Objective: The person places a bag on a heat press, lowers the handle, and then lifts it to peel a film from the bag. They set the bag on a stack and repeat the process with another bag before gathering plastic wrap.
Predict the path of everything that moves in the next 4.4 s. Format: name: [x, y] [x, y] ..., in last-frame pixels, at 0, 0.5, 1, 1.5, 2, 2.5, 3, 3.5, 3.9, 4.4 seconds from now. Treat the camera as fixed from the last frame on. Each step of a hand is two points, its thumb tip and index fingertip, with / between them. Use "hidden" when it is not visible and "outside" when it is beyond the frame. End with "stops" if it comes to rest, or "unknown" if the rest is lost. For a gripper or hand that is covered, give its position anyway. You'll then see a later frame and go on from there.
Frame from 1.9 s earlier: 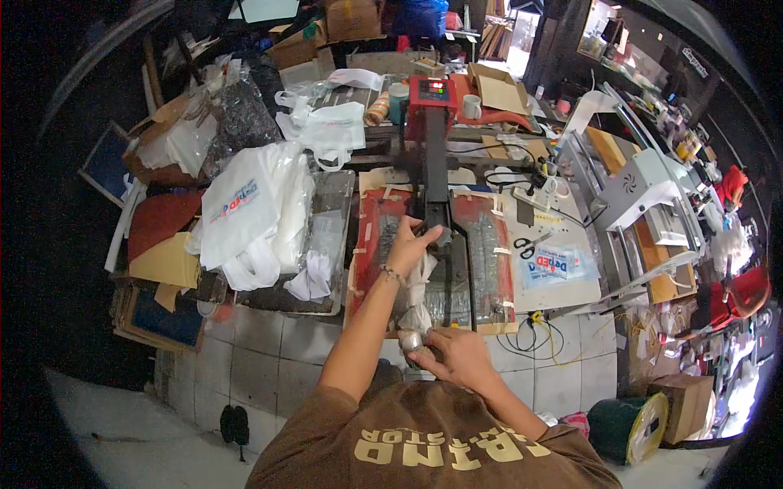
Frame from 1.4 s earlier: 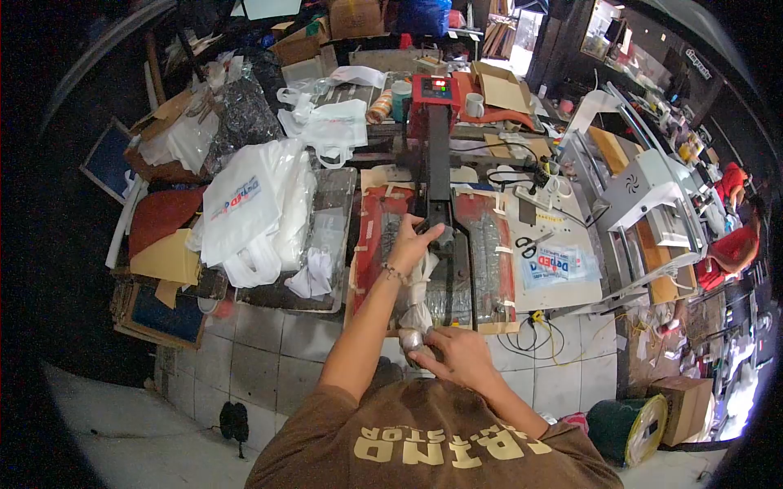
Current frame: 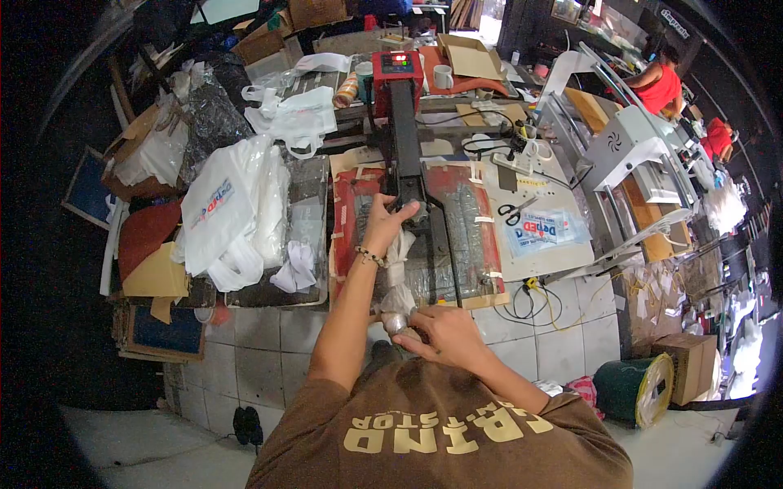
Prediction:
right hand: [400, 336]/[423, 326] [401, 337]/[423, 327] [398, 339]/[422, 325] [399, 345]/[424, 331] [401, 346]/[427, 333] [401, 349]/[422, 328] [401, 347]/[425, 333] [399, 351]/[423, 332] stops

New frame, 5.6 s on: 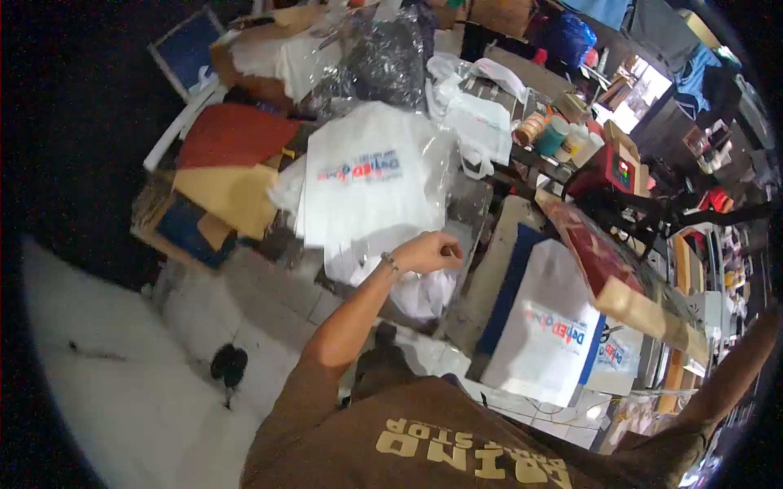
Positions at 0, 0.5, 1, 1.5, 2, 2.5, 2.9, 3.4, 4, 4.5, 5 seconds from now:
red heat press top with black handle: hidden hidden [630, 286] [624, 293] [628, 285] [637, 289] [641, 261] [627, 240] stops
white fabric handle scraps: [442, 79] [442, 79] [442, 79] [442, 79] [441, 86] [462, 64] [403, 51] [315, 379] [259, 308] [318, 282] [357, 289]

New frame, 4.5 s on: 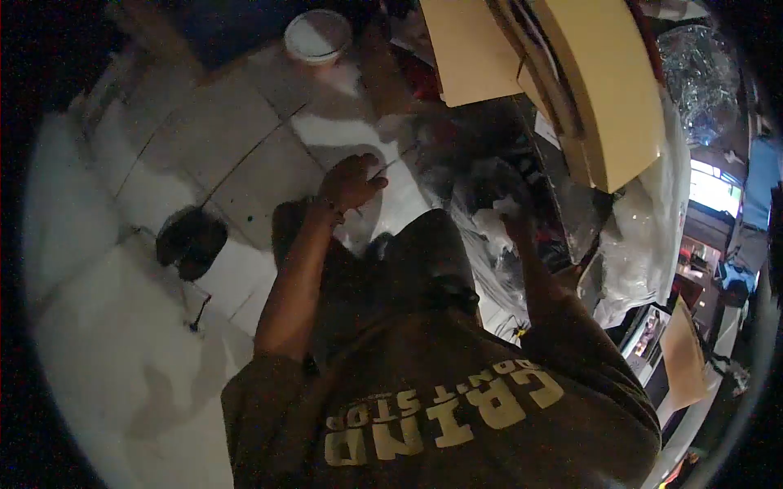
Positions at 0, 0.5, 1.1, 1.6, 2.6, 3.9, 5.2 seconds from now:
white fabric handle scraps: [497, 220] [495, 228] [496, 234] [498, 235] [494, 231] [678, 340] [723, 190]
left hand: [386, 183]/[376, 162] [407, 127]/[411, 105] [407, 103]/[412, 93] [410, 120]/[412, 108] [411, 121]/[405, 113] [601, 305]/[605, 274] [724, 184]/[732, 186]
right hand: [502, 206]/[505, 200] [514, 217]/[516, 216] [507, 229]/[508, 227] [496, 222]/[499, 219] [515, 237]/[510, 227] [534, 327]/[515, 318] [586, 302]/[588, 305]

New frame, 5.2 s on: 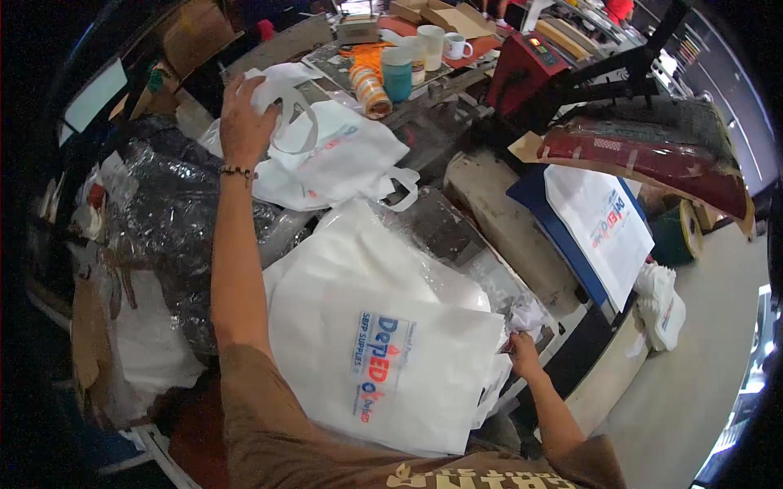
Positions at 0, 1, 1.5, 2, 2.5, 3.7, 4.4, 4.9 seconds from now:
white tote bag with logo: [604, 226] [609, 227] [608, 230] [584, 216] [599, 227] [590, 227] stops
white fabric handle scraps: [281, 104] [413, 164] hidden hidden hidden hidden hidden hidden
left hand: [269, 100]/[259, 73] [485, 300]/[490, 277] [618, 246]/[615, 223] [599, 222]/[589, 196] [620, 216]/[615, 191] [592, 230]/[581, 213] [619, 191]/[619, 188] [625, 205]/[626, 202]
right hand: [504, 348]/[510, 340] [603, 270]/[615, 252] [626, 339]/[623, 335] [591, 383]/[587, 386] [645, 309]/[642, 311] [636, 237]/[633, 213] [638, 212]/[637, 199] [637, 211]/[635, 199]

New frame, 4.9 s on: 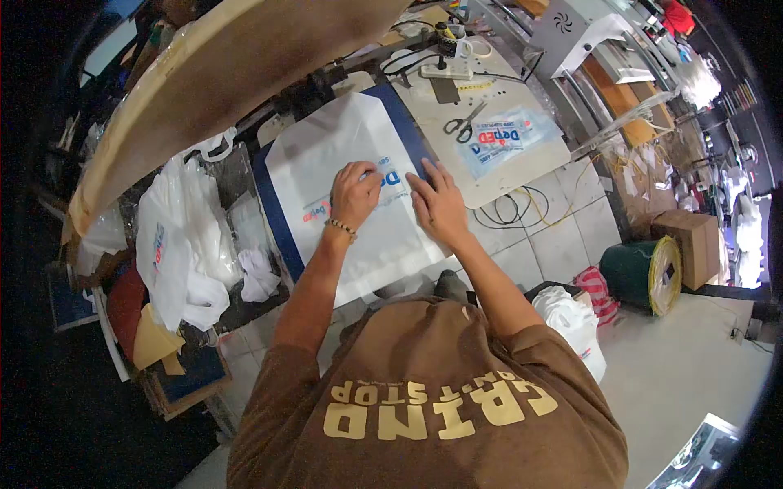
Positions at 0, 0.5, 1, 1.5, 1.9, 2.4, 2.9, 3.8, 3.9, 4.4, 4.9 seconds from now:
white tote bag with logo: [352, 199] [352, 199] [352, 199] [352, 199] [352, 199] [352, 201] [587, 271] [558, 356] [558, 356] [551, 361] [574, 345]
clear transfer film: [355, 196] [358, 196] [344, 206] [345, 218] [341, 235] hidden hidden hidden hidden hidden hidden
left hand: [377, 178]/[379, 173] [358, 205]/[361, 202] [347, 227]/[351, 224] [346, 248]/[346, 246] [337, 285]/[331, 281] [314, 317]/[308, 304] [401, 292]/[406, 283] [545, 289]/[542, 280] [548, 282]/[545, 275] [527, 170]/[525, 174] [529, 116]/[525, 117]
right hand: [417, 192]/[412, 174] [417, 192]/[412, 174] [416, 192]/[411, 174] [415, 193]/[411, 174] [414, 194]/[411, 173] [410, 213]/[432, 194] [584, 334]/[587, 329] [546, 367]/[542, 384] [547, 359]/[538, 387] [554, 370]/[556, 388] [602, 327]/[600, 330]

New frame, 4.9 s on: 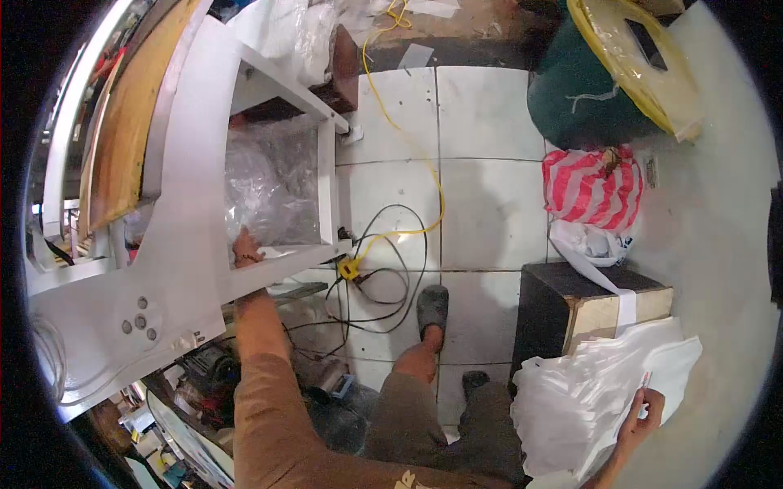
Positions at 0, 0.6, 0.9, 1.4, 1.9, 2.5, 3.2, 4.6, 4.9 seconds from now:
clear plastic wrap: [272, 183] [258, 379] [377, 480] outside outside outside outside outside outside
left hand: [238, 224]/[243, 223] [349, 384]/[344, 383] [435, 485]/[432, 478] outside outside outside outside outside outside
right hand: [643, 391]/[642, 392] [470, 461]/[479, 443] [370, 480]/[410, 440] outside outside outside outside outside outside

